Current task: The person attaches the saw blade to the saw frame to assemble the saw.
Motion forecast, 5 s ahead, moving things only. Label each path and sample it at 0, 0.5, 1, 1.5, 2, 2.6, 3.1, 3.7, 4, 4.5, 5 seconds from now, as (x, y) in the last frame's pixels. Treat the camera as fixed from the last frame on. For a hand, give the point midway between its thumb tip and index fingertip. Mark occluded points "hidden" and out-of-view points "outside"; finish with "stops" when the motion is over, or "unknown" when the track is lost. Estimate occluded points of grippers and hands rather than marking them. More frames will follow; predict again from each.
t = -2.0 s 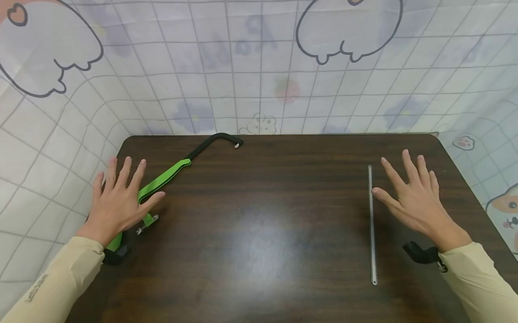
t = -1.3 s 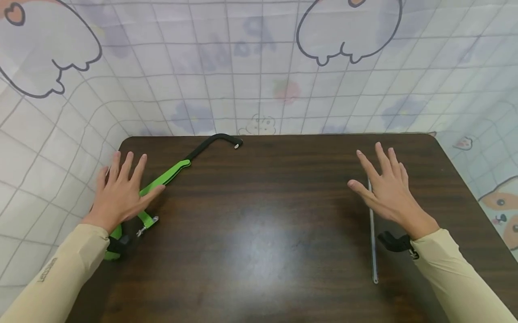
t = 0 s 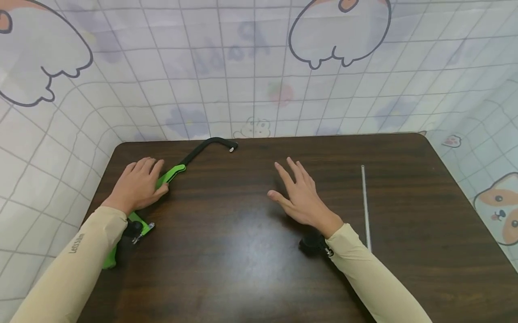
green and black hacksaw frame: (160, 183) (175, 176) (175, 173) (179, 173) (160, 201) (168, 209) (176, 217) (190, 225) (197, 230) (212, 246) (227, 260)
left hand: (168, 172) (169, 179) (170, 182) (171, 182) (175, 186) (180, 191) (184, 195) (190, 198) (194, 200) (201, 204) (211, 207)
right hand: (272, 176) (243, 192) (212, 203) (195, 211) (185, 222) (180, 236) (183, 240) (202, 243) (208, 245) (222, 247) (235, 251)

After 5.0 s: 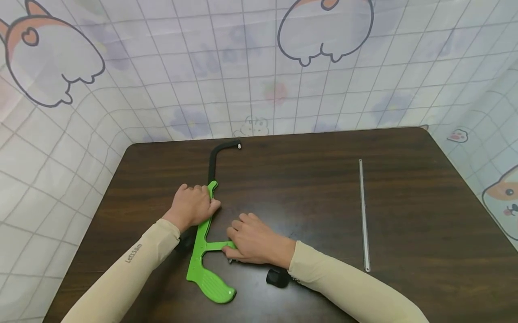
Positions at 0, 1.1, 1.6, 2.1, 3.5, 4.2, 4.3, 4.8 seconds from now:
green and black hacksaw frame: (204, 226) (227, 234) (233, 235) (234, 235) (234, 232) (233, 224) stops
left hand: (211, 201) (228, 209) (233, 209) (232, 208) (243, 217) (266, 244) (266, 245) (264, 255)
right hand: (232, 241) (259, 254) (266, 253) (266, 252) (282, 220) (340, 177) (344, 176) (355, 182)

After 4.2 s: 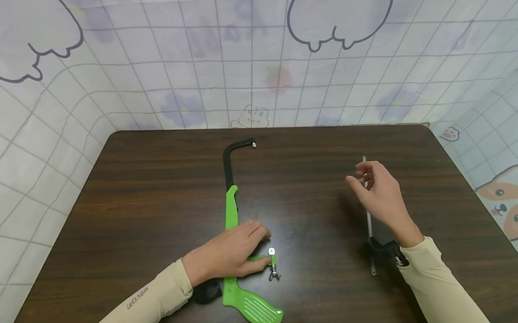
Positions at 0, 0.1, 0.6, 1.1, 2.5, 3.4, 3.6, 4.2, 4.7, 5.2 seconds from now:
thin metal saw blade: (369, 216) (369, 216) (369, 216) (369, 214) (368, 214) (352, 208) (341, 202) (308, 193) (284, 192) (268, 191)
left hand: (269, 245) (270, 247) (267, 258) (267, 263) (264, 259) (265, 257) stops
right hand: (347, 174) (351, 173) (360, 180) (359, 202) (358, 198) (343, 190) (335, 186) (302, 177) (277, 175) (262, 174)

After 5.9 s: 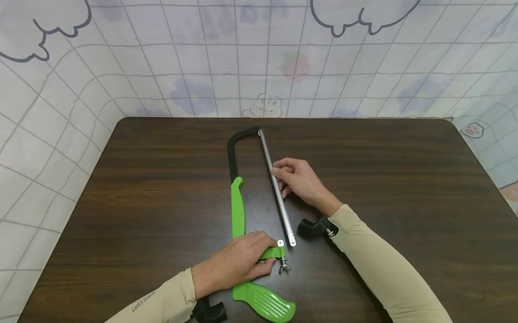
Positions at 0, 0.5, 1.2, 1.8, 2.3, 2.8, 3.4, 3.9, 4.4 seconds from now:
right hand: (270, 169) (270, 169) (269, 169) (269, 171) (268, 176) (270, 182) (272, 189) stops

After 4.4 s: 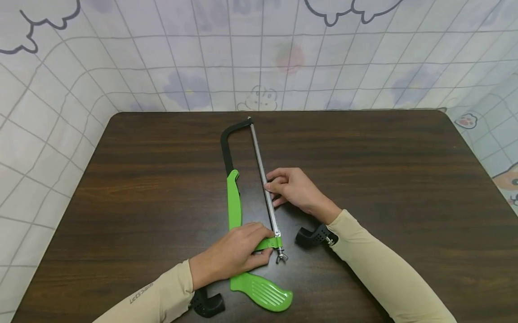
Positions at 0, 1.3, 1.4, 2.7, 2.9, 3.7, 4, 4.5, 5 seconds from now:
right hand: (264, 181) (265, 182) (265, 182) (280, 219) (281, 230) (285, 250) (286, 253) (287, 255) (287, 258)

